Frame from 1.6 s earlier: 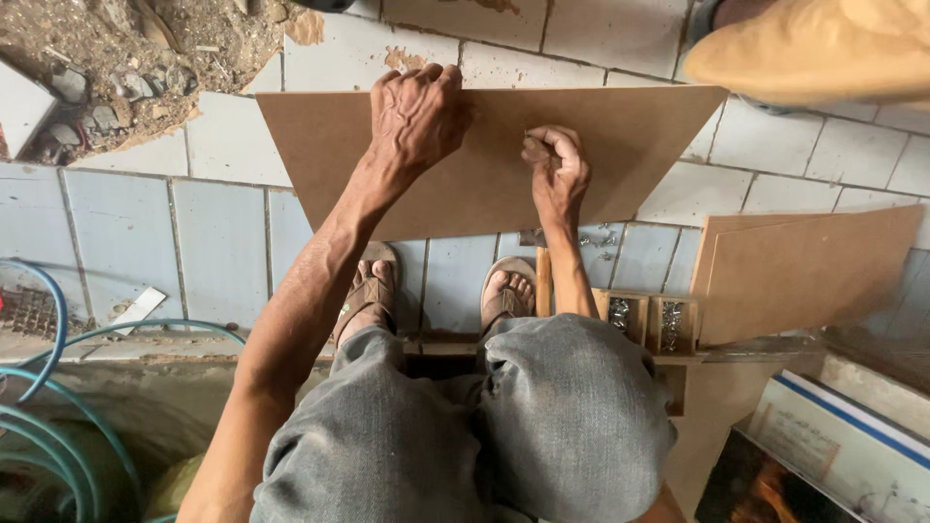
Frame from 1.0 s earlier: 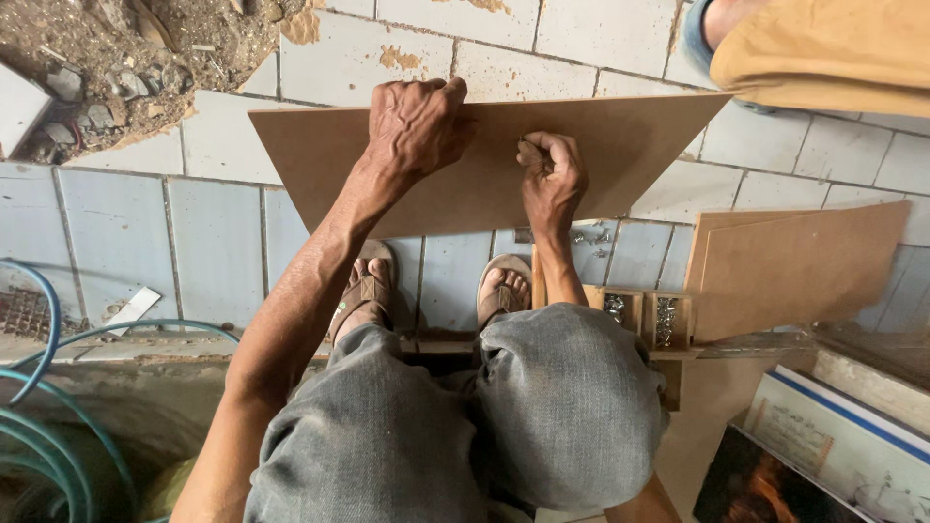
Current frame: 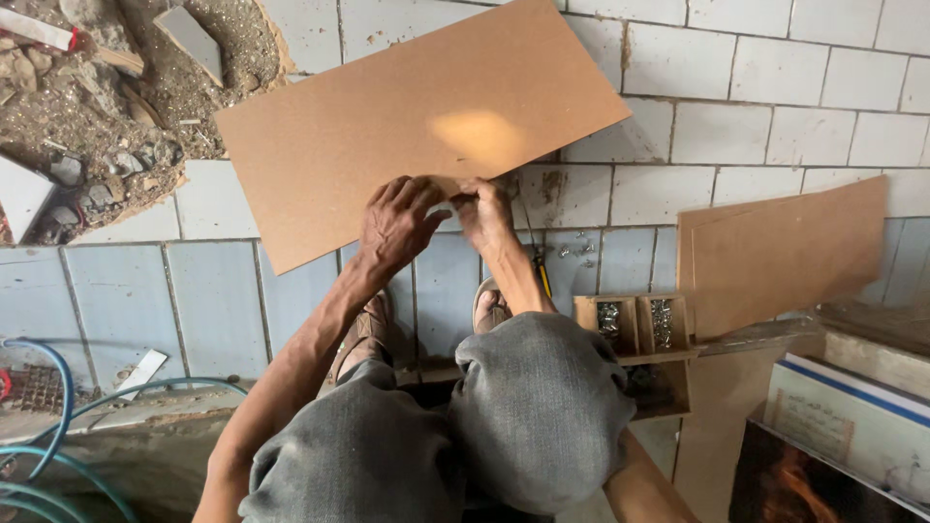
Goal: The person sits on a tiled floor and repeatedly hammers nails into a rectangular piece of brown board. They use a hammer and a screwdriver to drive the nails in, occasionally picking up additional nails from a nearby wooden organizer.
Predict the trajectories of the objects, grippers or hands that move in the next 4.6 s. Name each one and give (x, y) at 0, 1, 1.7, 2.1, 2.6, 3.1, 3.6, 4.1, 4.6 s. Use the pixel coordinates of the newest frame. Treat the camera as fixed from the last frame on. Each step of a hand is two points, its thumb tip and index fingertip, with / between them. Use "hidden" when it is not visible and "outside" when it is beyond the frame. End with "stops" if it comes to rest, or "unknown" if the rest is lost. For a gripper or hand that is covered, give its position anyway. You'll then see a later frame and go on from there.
rectangular brown board: (421, 128) (382, 133) stops
yellow-handled screwdriver: (538, 259) hidden (564, 231) (500, 235) (465, 245) (461, 251) (465, 248) (468, 247) (557, 225)
left hand: (434, 206)/(433, 188) (422, 201)/(422, 191) (437, 215)/(420, 150) (441, 217)/(424, 149) (440, 215)/(427, 153) (442, 211)/(427, 155) (448, 221)/(428, 159) (445, 224)/(427, 161) (442, 209)/(437, 183)
right hand: (464, 178)/(464, 170) (511, 244)/(515, 231) (569, 226)/(566, 234) (505, 233)/(486, 228) (479, 283)/(478, 261) (473, 286)/(474, 262) (477, 280)/(479, 258) (484, 272)/(482, 253) (556, 252)/(564, 231)

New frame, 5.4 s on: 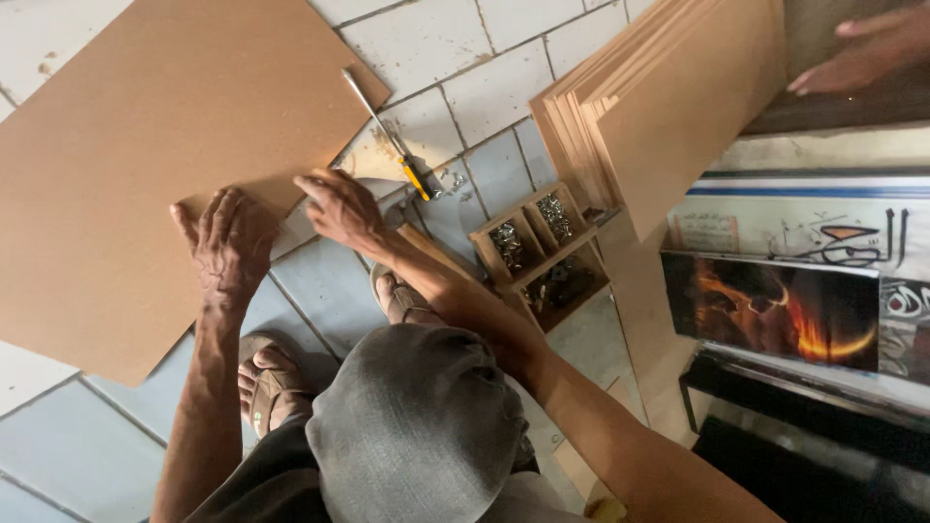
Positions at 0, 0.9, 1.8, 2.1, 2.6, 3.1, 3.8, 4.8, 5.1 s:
rectangular brown board: (160, 160) (160, 160) (160, 160) (160, 160) (160, 160) (160, 160) (70, 141) hidden hidden
wooden-handled hammer: (424, 244) (424, 244) (424, 244) (401, 242) (310, 194) (313, 202) (430, 271) stops
left hand: (272, 235)/(258, 207) (277, 225)/(253, 195) (283, 231)/(252, 195) (289, 237)/(239, 191) (293, 236)/(212, 179) (282, 221)/(203, 171) (75, 174)/(72, 159) (115, 132)/(71, 114) (239, 229)/(213, 201)
right hand: (296, 200)/(287, 165) (343, 192)/(337, 168) (440, 241)/(447, 227) (416, 281)/(419, 270) (336, 223)/(349, 210) (340, 222)/(347, 203) (454, 201)/(455, 187) (443, 165)/(437, 158) (438, 168)/(438, 168)

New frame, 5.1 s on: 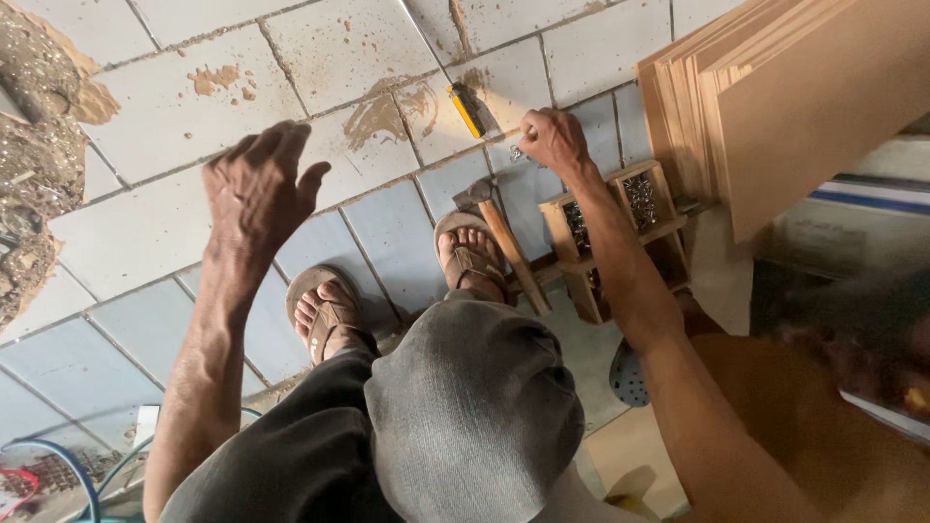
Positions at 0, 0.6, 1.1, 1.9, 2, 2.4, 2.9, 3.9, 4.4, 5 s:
small metal fastener: hidden hidden (519, 153) (524, 142) (506, 152) (467, 179) (423, 139) (429, 136) (440, 152) hidden
left hand: (322, 163)/(302, 132) (347, 194)/(335, 161) (376, 210)/(366, 179) (421, 213)/(420, 189) (443, 198)/(443, 176) (452, 173)/(452, 170) (416, 148)/(418, 147) (421, 150)/(421, 142) (442, 164)/(441, 152) (447, 192)/(436, 160)
right hand: (524, 127)/(524, 126) (532, 127)/(531, 127) (520, 151)/(520, 143) (529, 139)/(525, 134) (514, 148)/(508, 142) (485, 166)/(480, 171) (489, 159)/(485, 146) (440, 150)/(442, 132) (459, 161)/(456, 148) (505, 191)/(501, 166)

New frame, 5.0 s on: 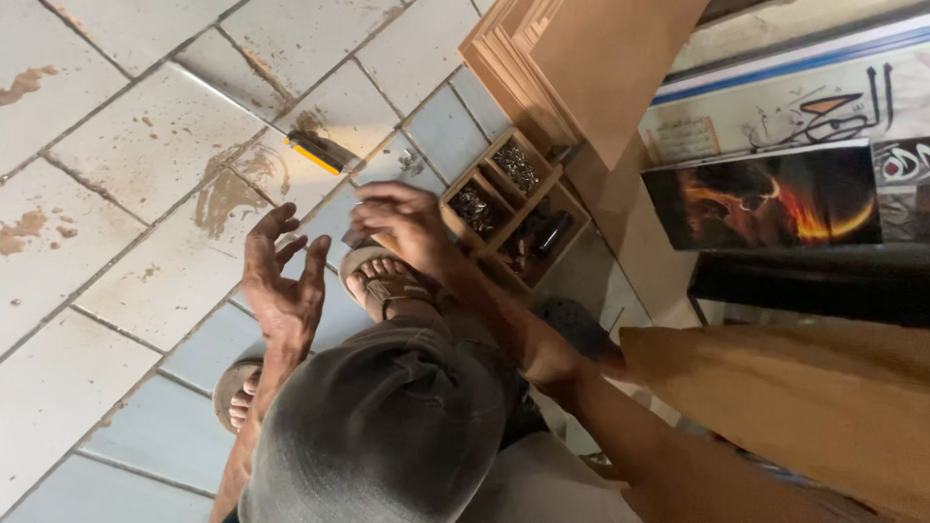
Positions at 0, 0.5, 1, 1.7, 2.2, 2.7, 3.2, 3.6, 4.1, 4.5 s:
rectangular brown board: (613, 58) (614, 62) (579, 45) (138, 211) (132, 198) (98, 179) outside (59, 270) (64, 278) (77, 269)
small metal fastener: hidden hidden hidden hidden (260, 200) (215, 213) (164, 227) (119, 239) hidden hidden
left hand: (319, 240)/(292, 216) (342, 249)/(328, 227) (349, 229)/(335, 191) (54, 377)/(44, 354) (75, 398)/(75, 369) (175, 336)/(88, 297) (20, 297)/(21, 318) (58, 290)/(59, 284) (60, 281)/(69, 253) (64, 275)/(77, 252)
right hand: (380, 213)/(366, 192) (615, 156)/(597, 162) (513, 134)/(514, 132) (390, 214)/(376, 206) (274, 189)/(261, 185) (200, 90)/(239, 85) outside (134, 228)/(115, 222) (131, 230)/(110, 226) (126, 226)/(108, 230)

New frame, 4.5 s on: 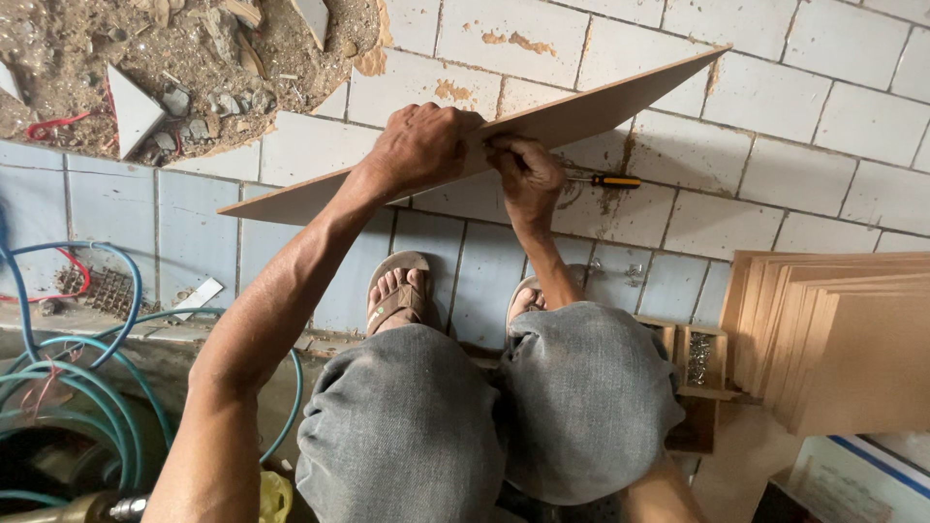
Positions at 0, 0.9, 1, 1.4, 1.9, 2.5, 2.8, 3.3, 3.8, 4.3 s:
rectangular brown board: (487, 145) (489, 143) (482, 145) (448, 145) (451, 144) (446, 136) stops
yellow-handled screwdriver: (589, 180) (589, 180) (589, 180) (589, 180) (592, 208) (528, 237) (511, 247) (509, 242) (516, 239) (604, 226)
left hand: (456, 138)/(469, 136) (496, 198)/(494, 183) (490, 196)/(489, 188) (466, 206)/(469, 193) (472, 204)/(475, 190) (487, 203)/(475, 144) (490, 206)/(479, 146) (489, 218)/(478, 148) unknown
right hand: (499, 150)/(495, 143) (515, 212)/(505, 209) (514, 209)/(505, 207) (502, 215)/(487, 221) (610, 220)/(611, 210) (542, 279)/(542, 255) (525, 279)/(522, 261) (521, 273)/(518, 251) (531, 266)/(526, 246) (597, 269)/(612, 248)

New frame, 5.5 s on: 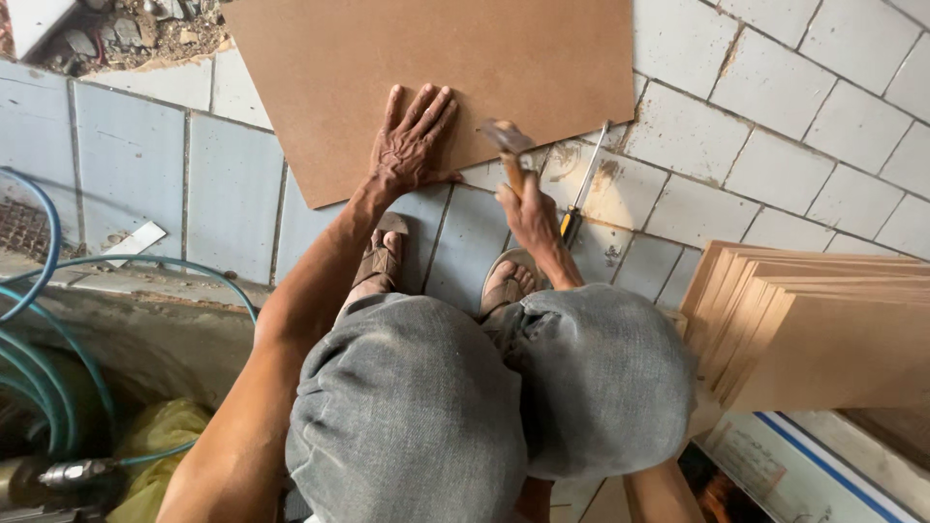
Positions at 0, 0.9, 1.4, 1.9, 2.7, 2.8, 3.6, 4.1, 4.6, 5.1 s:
rectangular brown board: (436, 70) (437, 69) (471, 53) outside hidden hidden hidden hidden hidden hidden
rectangular brown board: (843, 353) (843, 353) (843, 353) (843, 353) (835, 373) (826, 369) (868, 339) (514, 77) (457, 52) (457, 52)
wooden-handled hammer: (513, 171) (539, 191) (566, 247) (559, 253) stops
left hand: (457, 183)/(450, 101) (451, 165)/(456, 122) (433, 133)/(442, 109) (422, 16)/outside (400, 5)/outside (393, 10)/outside (493, 118)/(505, 101) (371, 109)/(364, 46) (244, 46)/outside (402, 107)/(410, 67)
right hand: (509, 188)/(519, 184) (526, 209)/(533, 205) (570, 187)/(585, 193) (583, 221)/(582, 215) (729, 382)/(744, 391) (725, 383)/(735, 387) (763, 337)/(758, 342) (449, 224)/(440, 218) (615, 245)/(620, 238) (592, 250)/(591, 251)

